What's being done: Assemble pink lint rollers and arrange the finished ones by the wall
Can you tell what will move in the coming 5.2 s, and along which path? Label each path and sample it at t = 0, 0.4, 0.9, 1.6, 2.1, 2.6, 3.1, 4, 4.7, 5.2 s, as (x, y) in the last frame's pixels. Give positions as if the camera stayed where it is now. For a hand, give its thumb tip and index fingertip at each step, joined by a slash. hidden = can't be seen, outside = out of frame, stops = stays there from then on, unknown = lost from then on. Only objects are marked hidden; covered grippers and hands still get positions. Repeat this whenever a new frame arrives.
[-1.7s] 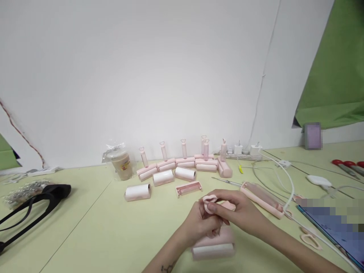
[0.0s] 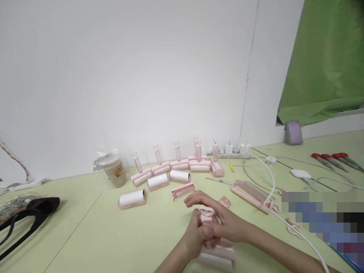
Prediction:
pink lint roller with handle: (216, 250) (211, 245) (229, 155) (223, 161) (226, 164) stops
pink heart-loop handle cap: (207, 215) (209, 206) (239, 132) (226, 142) stops
white adhesive roll: (132, 199) (132, 199) (129, 200) (129, 198) (183, 227) (206, 252) (206, 254) (212, 261) (213, 271) (184, 195)
translucent pink roller cover: (133, 205) (133, 205) (132, 205) (130, 205) (178, 226) (181, 244) (166, 212) (160, 215) stops
round pink end cap: hidden hidden hidden hidden hidden hidden (191, 241) (190, 228) (195, 242) hidden
round pink end cap: hidden hidden hidden hidden hidden hidden (192, 255) (198, 251) (201, 271) (204, 187)
left hand: (209, 223)/(213, 233) (227, 228)/(217, 207) (147, 205)/(144, 196) (142, 200)/(115, 200) (183, 249)/(180, 192) (186, 256)/(196, 197) (170, 219)/(156, 200) (188, 229)/(188, 221) (203, 253)/(204, 231) (173, 190)/(178, 185)
right hand: (203, 230)/(188, 206) (226, 262)/(211, 243) (228, 158)/(231, 157) (216, 171)/(214, 166) (198, 203)/(184, 204) (200, 216)/(189, 236) (200, 218)/(188, 226) (202, 217)/(195, 245) (199, 226)/(197, 263) (204, 185)/(202, 179)

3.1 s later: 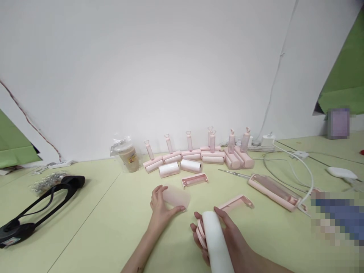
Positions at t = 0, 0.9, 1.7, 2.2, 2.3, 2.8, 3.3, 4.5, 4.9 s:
white adhesive roll: (216, 241) (222, 249) (223, 258) (196, 183) (199, 192) (189, 204) (183, 202) (216, 195) (209, 203)
pink roller frame: (235, 202) (235, 202) (235, 202) (235, 202) (235, 202) (235, 202) (230, 208) (226, 188) (218, 193)
round pink end cap: (200, 227) (200, 215) (205, 228) hidden hidden hidden hidden hidden hidden
round pink end cap: (201, 239) (207, 237) (209, 255) (218, 177) (211, 192) (194, 222) (187, 219) hidden hidden
left hand: (180, 204)/(166, 186) (198, 216)/(198, 208) (213, 240)/(215, 220) (184, 178)/(189, 174) (187, 185)/(195, 180) (183, 186)/(193, 187) (177, 180)/(184, 182) (223, 182)/(202, 170) (208, 182)/(200, 178)
right hand: (211, 207)/(198, 213) (213, 207)/(204, 231) (209, 214)/(206, 247) (218, 174)/(216, 169) (208, 184)/(204, 184) (193, 223)/(186, 212) (234, 203)/(234, 201) (222, 187)/(222, 190) (215, 189)/(220, 196)

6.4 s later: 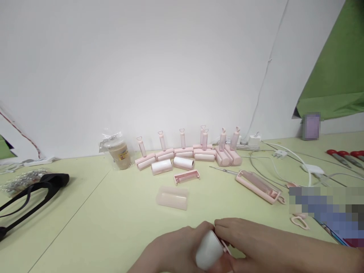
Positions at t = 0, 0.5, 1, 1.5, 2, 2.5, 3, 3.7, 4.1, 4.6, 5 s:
white adhesive roll: (208, 251) (200, 248) (202, 255) (195, 226) (209, 213) (207, 216) (206, 221) stops
translucent pink roller cover: (172, 198) (172, 198) (172, 198) (172, 198) (172, 199) (207, 224) (205, 226) stops
pink roller frame: (222, 253) (213, 255) (217, 261) (208, 223) (214, 203) (205, 206) (205, 210) stops
pink roller frame: (187, 177) (187, 177) (187, 177) (187, 177) (187, 177) (187, 177) (187, 177) (187, 177) (185, 182) (187, 187) (192, 186)
left hand: outside/(214, 245) outside/(207, 241) outside/(210, 250) (203, 243)/(210, 220) (166, 209)/(164, 182) (198, 230)/(190, 204) (197, 229)/(191, 199) (197, 229)/(192, 202) (198, 229)/(193, 203) (178, 197)/(181, 187) (183, 198)/(186, 185)
right hand: (235, 262)/(225, 256) (228, 256)/(221, 252) (222, 261)/(219, 258) (217, 243)/(205, 218) (219, 206)/(210, 197) (214, 206)/(202, 200) (210, 213)/(202, 211) (193, 182)/(189, 178) (193, 182)/(189, 178) (195, 190)/(190, 187) (202, 192)/(198, 187)

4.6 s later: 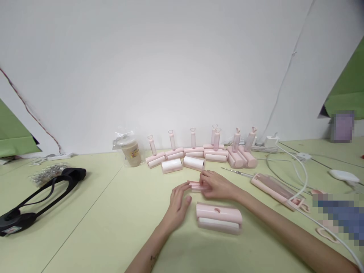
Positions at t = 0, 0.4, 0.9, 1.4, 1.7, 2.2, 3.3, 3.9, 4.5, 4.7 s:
white adhesive roll: (218, 224) (218, 224) (218, 224) (220, 224) (221, 224) (220, 224) (208, 233) stops
translucent pink roller cover: (218, 229) (218, 229) (218, 229) (220, 229) (220, 229) (220, 228) (209, 239) stops
pink roller frame: (219, 212) (219, 212) (219, 212) (220, 212) (220, 213) (220, 214) (213, 222) (211, 224) stops
pink roller frame: (200, 187) (204, 187) (207, 189) (208, 183) stops
translucent pink handle tube: hidden hidden (202, 164) (222, 202) (217, 200) (217, 200) (207, 203) (208, 214) stops
pink heart-loop handle cap: (327, 232) (327, 232) (327, 232) (327, 232) (327, 232) hidden (309, 201) (207, 192) stops
left hand: (189, 196)/(192, 187) (194, 198)/(198, 185) (199, 214)/(191, 188) (210, 229)/(204, 204) (211, 228)/(205, 204) (210, 229)/(204, 206) (229, 202)/(217, 210) (191, 186)/(210, 209) (196, 195)/(211, 211) (210, 195)/(208, 210)
right hand: (206, 190)/(202, 187) (213, 193)/(209, 187) (207, 170)/(204, 167) (228, 204)/(225, 205) (216, 202)/(226, 201) (213, 201)/(217, 198) (290, 198)/(285, 192) (201, 203)/(208, 195) (202, 195)/(197, 201) (202, 197)/(196, 202)

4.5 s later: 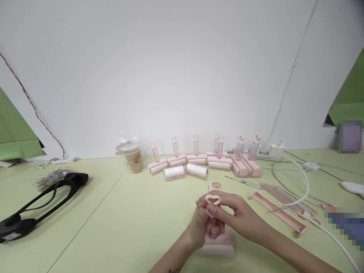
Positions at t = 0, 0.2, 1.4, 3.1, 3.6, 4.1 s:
pink heart-loop handle cap: (213, 205) (212, 204) (215, 210) hidden hidden (216, 213)
left hand: (201, 205)/(216, 223) (215, 206)/(214, 221) (216, 217)/(216, 230) unknown
right hand: (207, 205)/(202, 211) (207, 208)/(201, 212) (195, 212)/(190, 236) unknown

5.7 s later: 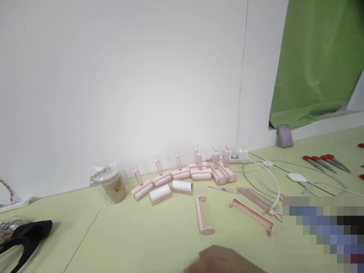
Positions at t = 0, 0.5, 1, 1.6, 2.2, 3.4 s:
white adhesive roll: (160, 194) (160, 194) (160, 194) (160, 196) (177, 200) (227, 272)
translucent pink roller cover: (162, 199) (162, 199) (162, 199) (161, 202) (175, 203) (183, 226)

